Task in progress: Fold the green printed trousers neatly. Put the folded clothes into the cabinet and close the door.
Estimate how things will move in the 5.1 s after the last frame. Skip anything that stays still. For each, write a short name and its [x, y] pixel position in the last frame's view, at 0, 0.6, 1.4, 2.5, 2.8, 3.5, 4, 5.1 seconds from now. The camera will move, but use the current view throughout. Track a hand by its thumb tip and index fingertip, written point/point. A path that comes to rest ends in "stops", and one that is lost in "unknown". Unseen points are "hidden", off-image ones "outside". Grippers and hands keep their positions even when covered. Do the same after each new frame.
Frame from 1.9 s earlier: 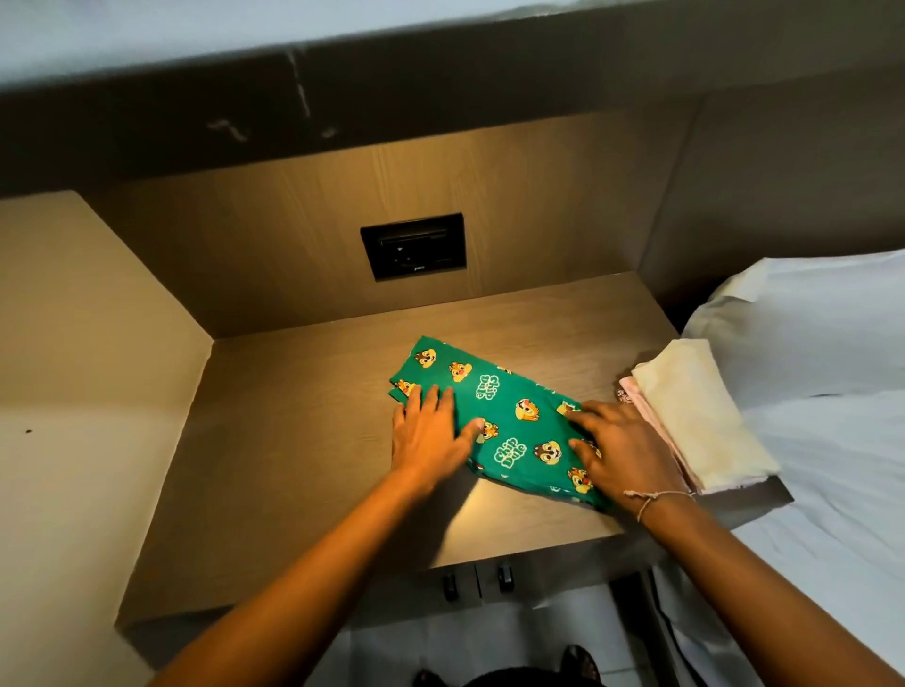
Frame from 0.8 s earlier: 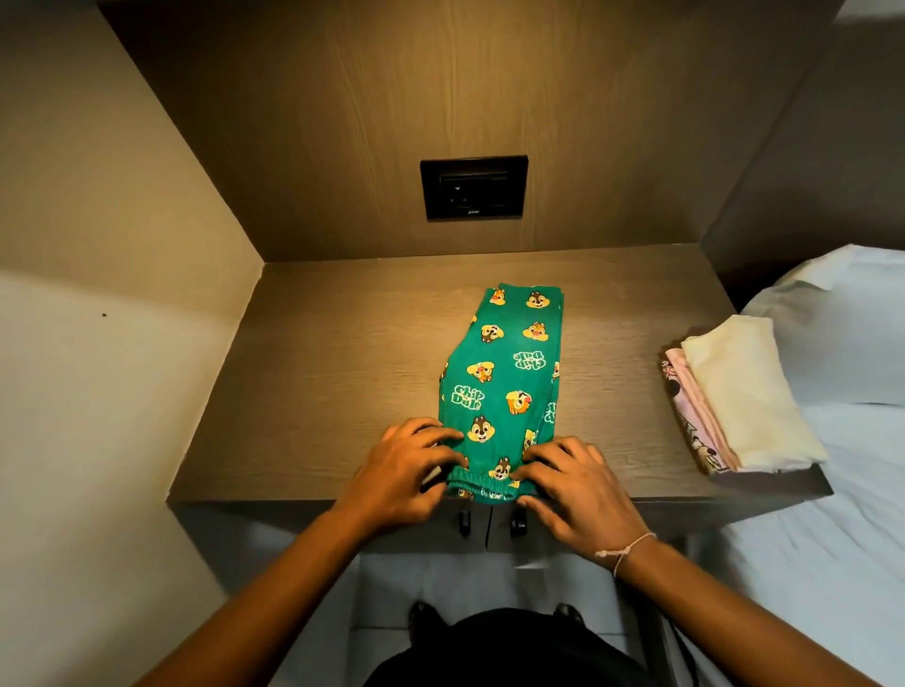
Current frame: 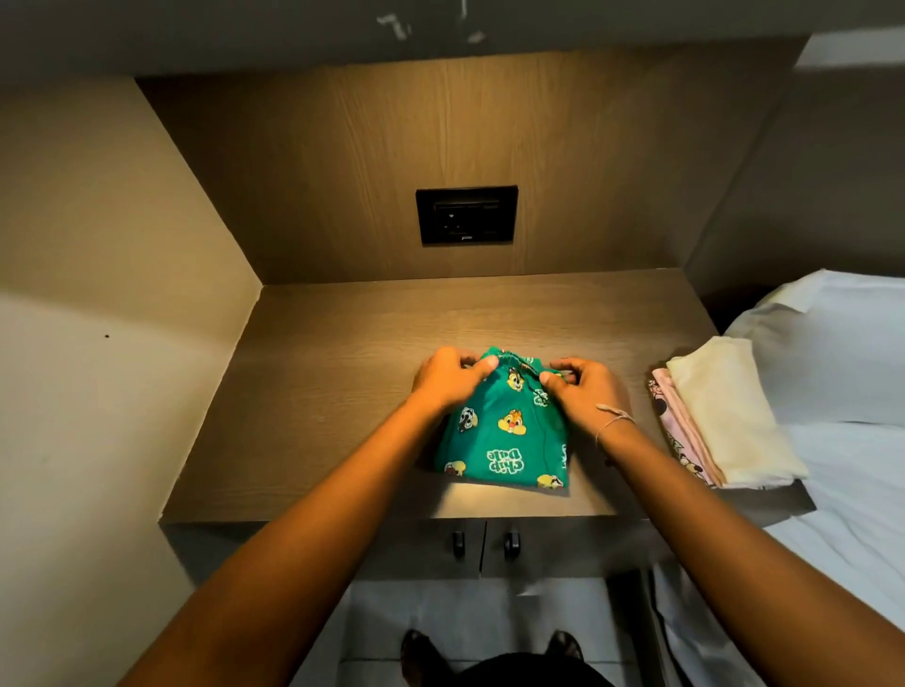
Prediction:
green printed trousers: [509, 428] [511, 419] [722, 409] [487, 385] [474, 396] [472, 405] outside outside
stack of folded cream and pink clothes: [725, 415] [725, 415] [734, 470] [493, 458] [479, 465] [464, 496] hidden outside
left hand: [497, 358]/[486, 370] [488, 403]/[481, 400] [708, 407]/[674, 355] [471, 386]/[469, 374] [431, 391]/[406, 358] [453, 405]/[428, 360] outside/[845, 448] outside
right hand: [539, 374]/[549, 365] [531, 419]/[544, 407] [759, 406]/[782, 381] [514, 379]/[518, 366] [505, 386]/[537, 347] [486, 404]/[509, 359] outside outside

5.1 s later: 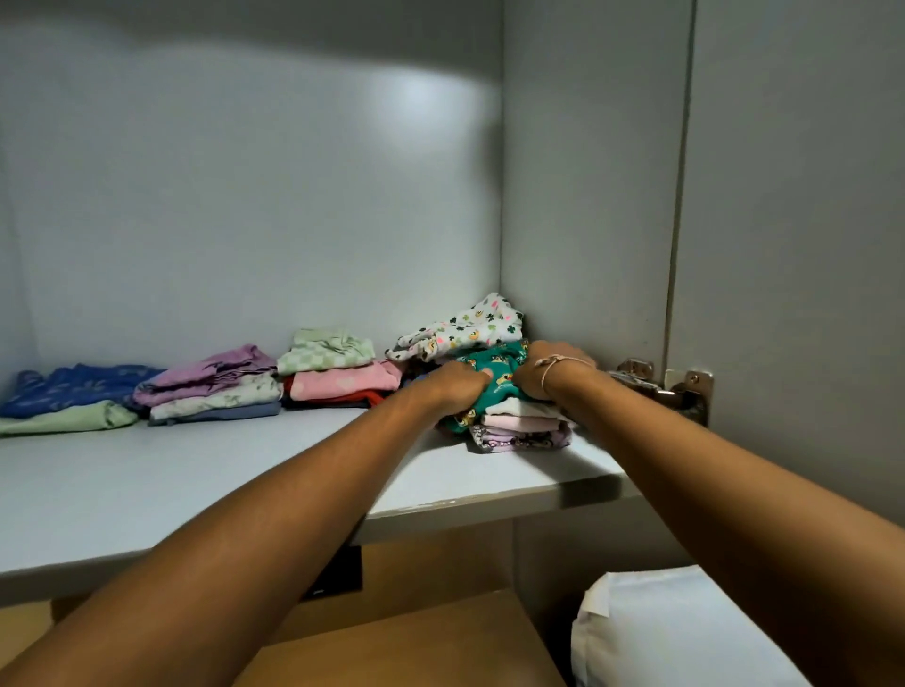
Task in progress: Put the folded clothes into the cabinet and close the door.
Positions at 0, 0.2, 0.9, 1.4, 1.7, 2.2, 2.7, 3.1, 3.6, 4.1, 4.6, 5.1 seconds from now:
green printed trousers: [491, 377] [483, 383] [495, 378] [506, 414] stops
brown wooden cabinet door: [799, 241] [799, 241] [799, 241] [799, 241] [799, 241] [799, 241] [799, 241] [799, 241] [799, 241] [799, 241] [799, 241] outside
left hand: [488, 373]/[477, 386] [438, 397]/[423, 385] [425, 426]/[408, 412] [319, 349]/[293, 307] outside unknown
right hand: [521, 371]/[531, 368] [495, 358]/[498, 343] [508, 388]/[495, 371] [462, 317]/[464, 290] [190, 246]/[183, 165] unknown

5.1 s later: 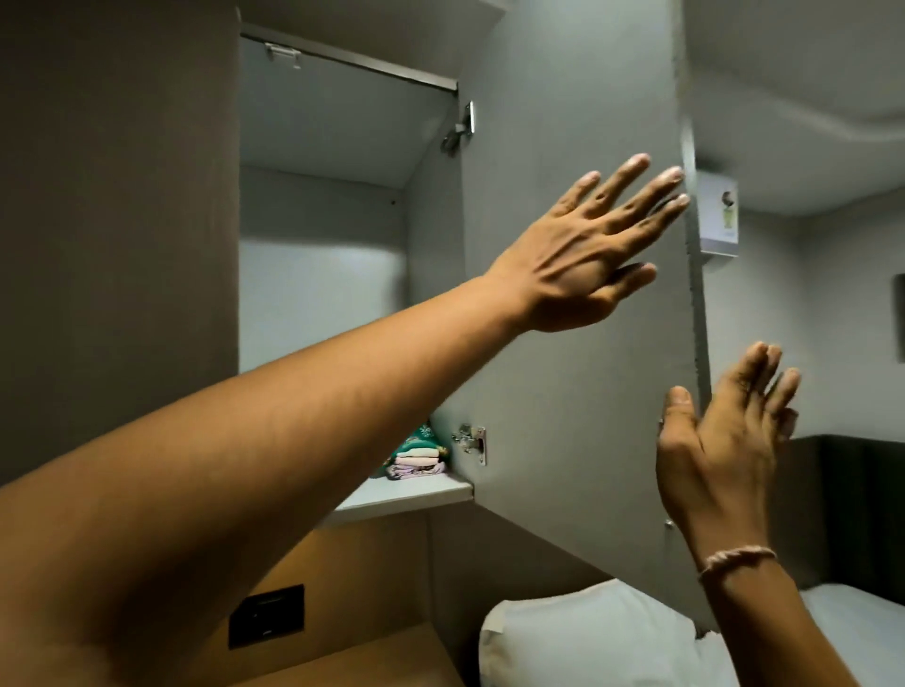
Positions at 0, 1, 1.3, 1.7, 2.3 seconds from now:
brown wooden cabinet door: [587, 305] [370, 286] [368, 275] [371, 302] [369, 302]
left hand: [646, 271]/[670, 203] [236, 325]/[243, 272] [137, 439]/[116, 393] [145, 456]/[114, 402] [138, 452]/[118, 398]
right hand: [680, 391]/[761, 344] [326, 416]/[326, 365] [319, 425]/[311, 374] [315, 422]/[331, 378] [316, 430]/[331, 380]

